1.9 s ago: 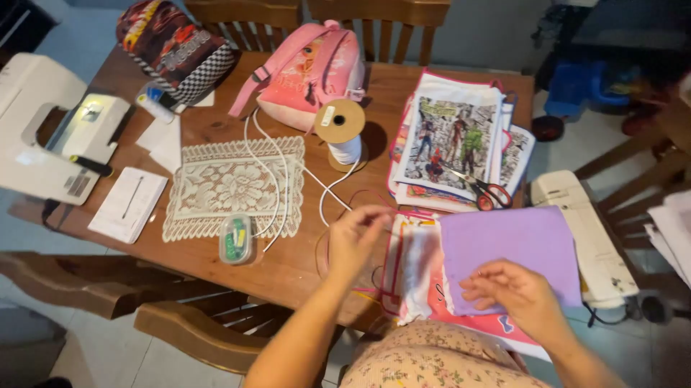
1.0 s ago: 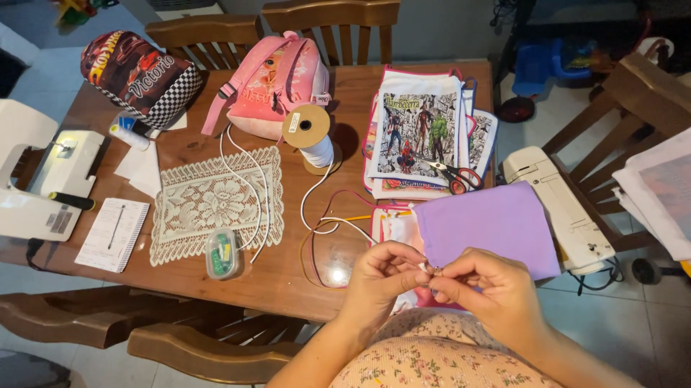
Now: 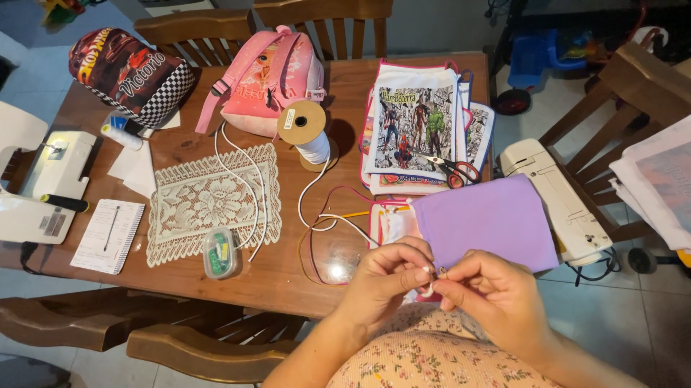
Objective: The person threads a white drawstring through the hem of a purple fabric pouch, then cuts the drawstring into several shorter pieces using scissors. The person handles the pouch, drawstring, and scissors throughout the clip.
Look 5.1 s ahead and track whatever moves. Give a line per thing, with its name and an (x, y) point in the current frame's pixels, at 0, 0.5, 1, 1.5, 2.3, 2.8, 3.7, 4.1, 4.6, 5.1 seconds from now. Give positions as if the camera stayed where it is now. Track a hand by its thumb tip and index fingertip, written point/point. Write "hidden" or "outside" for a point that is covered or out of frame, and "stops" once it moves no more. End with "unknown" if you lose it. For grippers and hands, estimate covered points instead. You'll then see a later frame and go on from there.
purple fabric pouch: (486, 224) (486, 224) (486, 224) (486, 224) (486, 224) (482, 234) (467, 276) (469, 273) (436, 240) (438, 240)
white drawstring: (369, 237) (368, 243) (366, 243) (371, 244) (458, 279) (584, 373) (530, 318) (516, 321) hidden hidden
small metal safety pin: (442, 273) (444, 272) (434, 278) (431, 283) (434, 283) hidden hidden hidden (466, 256) (463, 258)
left hand: (427, 276)/(426, 271) (437, 284)/(434, 281) (436, 291)/(438, 283) (434, 295)/(437, 289) (433, 285)/(435, 282) (441, 279)/(430, 280) (429, 251)/(438, 250) (443, 260)/(446, 250) (448, 264)/(455, 260) (448, 267)/(454, 264)
right hand: (437, 290)/(442, 285) (445, 294)/(450, 275) (442, 301)/(468, 279) (438, 303)/(466, 285) (513, 269)/(495, 265) (638, 304)/(621, 313) (542, 281)/(529, 293) (540, 275)/(529, 290) (484, 262)/(476, 251) (475, 265)/(469, 254)

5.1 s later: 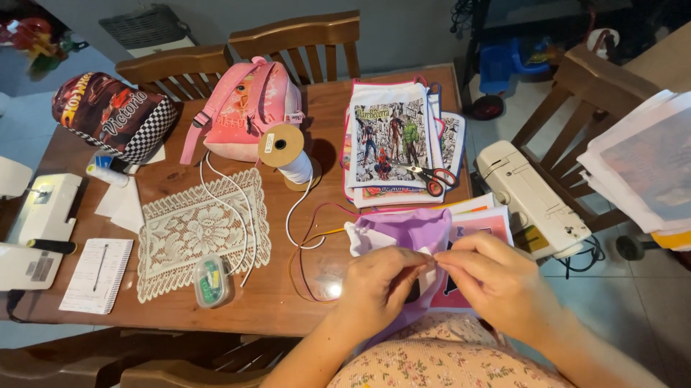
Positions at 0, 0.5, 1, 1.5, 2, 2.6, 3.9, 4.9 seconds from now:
purple fabric pouch: (410, 242) (413, 248) (416, 252) (416, 252) (410, 253) (406, 258) stops
left hand: (420, 267)/(425, 264) (424, 271)/(420, 272) (421, 270)/(415, 278) (427, 284)/(423, 283) (437, 326)/(417, 291) (417, 314)/(384, 290) (417, 314)/(406, 278) (398, 282)/(397, 283)
right hand: (446, 263)/(438, 253) (447, 268)/(438, 262) (438, 269)/(440, 261) (441, 282)/(435, 280) (434, 308)/(434, 305) (420, 306)/(424, 304) (426, 306)/(413, 298) (448, 284)/(435, 252)

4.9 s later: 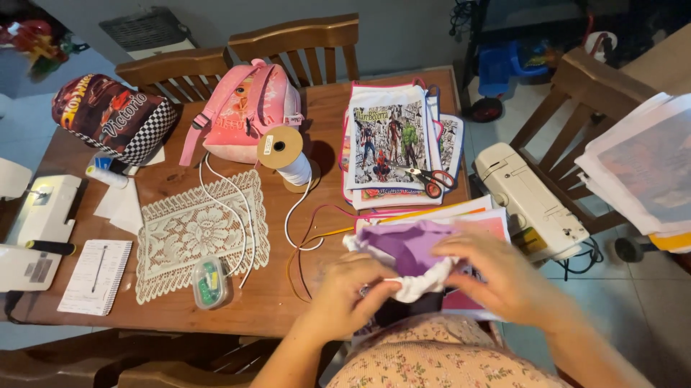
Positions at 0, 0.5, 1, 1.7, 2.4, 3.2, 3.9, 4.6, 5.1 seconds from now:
purple fabric pouch: (408, 264) (418, 276) (419, 277) (410, 270) (415, 268) (417, 239) (425, 278) (424, 283) (413, 277)
left hand: (399, 283)/(397, 285) (411, 311)/(405, 278) (409, 337)/(402, 304) (399, 294)/(399, 289) (410, 302)/(400, 300) (415, 270)/(408, 269) (417, 331)/(407, 290) (411, 329)/(402, 294) (403, 306)/(395, 306)
right hand: (448, 285)/(435, 253) (423, 318)/(406, 292) (421, 327)/(406, 317) (423, 303)/(420, 291) (424, 305)/(420, 302) (434, 282)/(421, 263) (421, 331)/(404, 314) (417, 332)/(397, 313) (418, 315)/(408, 303)

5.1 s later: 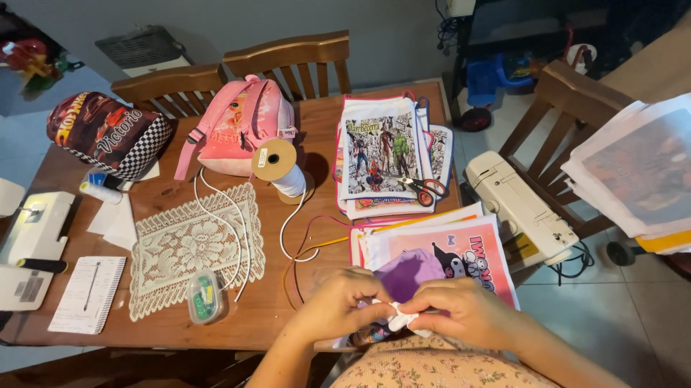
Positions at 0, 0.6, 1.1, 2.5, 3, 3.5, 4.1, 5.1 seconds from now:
purple fabric pouch: (406, 286) (410, 291) (426, 279) (395, 289) (398, 297) (390, 276) (388, 276) (408, 291)
left hand: (397, 315)/(389, 315) (403, 336)/(393, 334) (380, 289)/(369, 295) (403, 318)/(403, 318) (407, 343)/(390, 307) (402, 315)/(403, 312) (392, 299)/(393, 296) (363, 300)/(354, 304)
right hand: (411, 324)/(402, 312) (407, 345)/(402, 336) (479, 269)/(465, 253) (420, 324)/(411, 312) (410, 333)/(392, 324) (409, 324)/(407, 316) (416, 295)/(414, 288) (462, 291)/(471, 288)

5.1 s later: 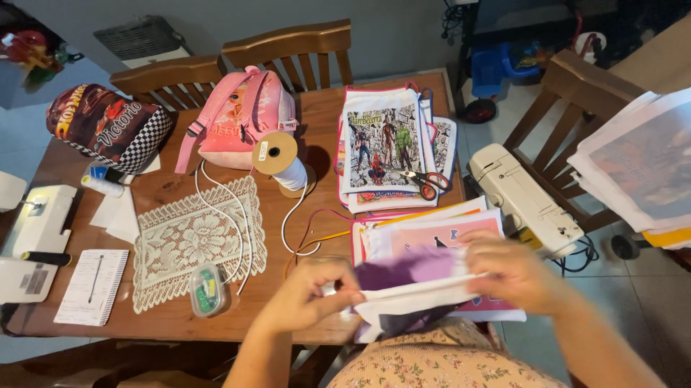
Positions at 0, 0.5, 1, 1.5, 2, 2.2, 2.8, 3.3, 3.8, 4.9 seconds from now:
purple fabric pouch: (410, 289) (397, 275) (405, 273) (405, 269) (406, 275) (407, 275) (410, 291) (406, 291) (407, 299) (426, 274)
white drawstring: hidden (429, 252) (438, 254) (448, 256) (445, 256) (446, 256) hidden hidden hidden hidden
left hand: (364, 298)/(355, 302) (413, 295)/(408, 298) (405, 285)/(403, 287) (413, 291)/(411, 285) (405, 288)/(409, 282) (407, 286)/(408, 278) (397, 294)/(405, 300) (408, 310)/(405, 311) (411, 319)/(400, 304) (381, 295)/(382, 297)
right hand: (465, 289)/(474, 286) (427, 299)/(424, 293) (439, 290)/(441, 293) (442, 284)/(442, 286) (443, 285)/(442, 285) (446, 285)/(446, 287) (437, 296)/(438, 298) (433, 303)/(436, 304) (423, 320)/(409, 290) (469, 264)/(459, 253)

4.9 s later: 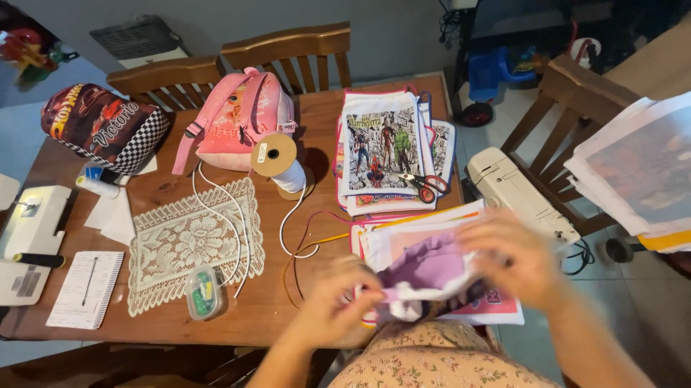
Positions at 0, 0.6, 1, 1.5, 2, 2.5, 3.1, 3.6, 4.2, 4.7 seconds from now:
purple fabric pouch: (426, 275) (422, 298) (411, 285) (412, 300) (415, 297) (438, 280) (426, 299) (405, 289) (402, 296) (403, 302)
left hand: (383, 295)/(383, 298) (421, 347)/(405, 306) (400, 292)/(395, 295) (400, 305)/(407, 285) (407, 304)/(396, 312) (369, 305)/(366, 306) (412, 330)/(403, 295) (402, 282)/(398, 285) (397, 293)/(399, 293) (402, 307)/(403, 289)
right hand: (470, 265)/(460, 254) (416, 335)/(403, 326) (426, 294)/(422, 287) (419, 307)/(410, 304) (423, 307)/(409, 288) (537, 218)/(517, 223) (419, 326)/(407, 305) (427, 283)/(423, 282) (423, 290)/(416, 287) (419, 307)/(402, 298)

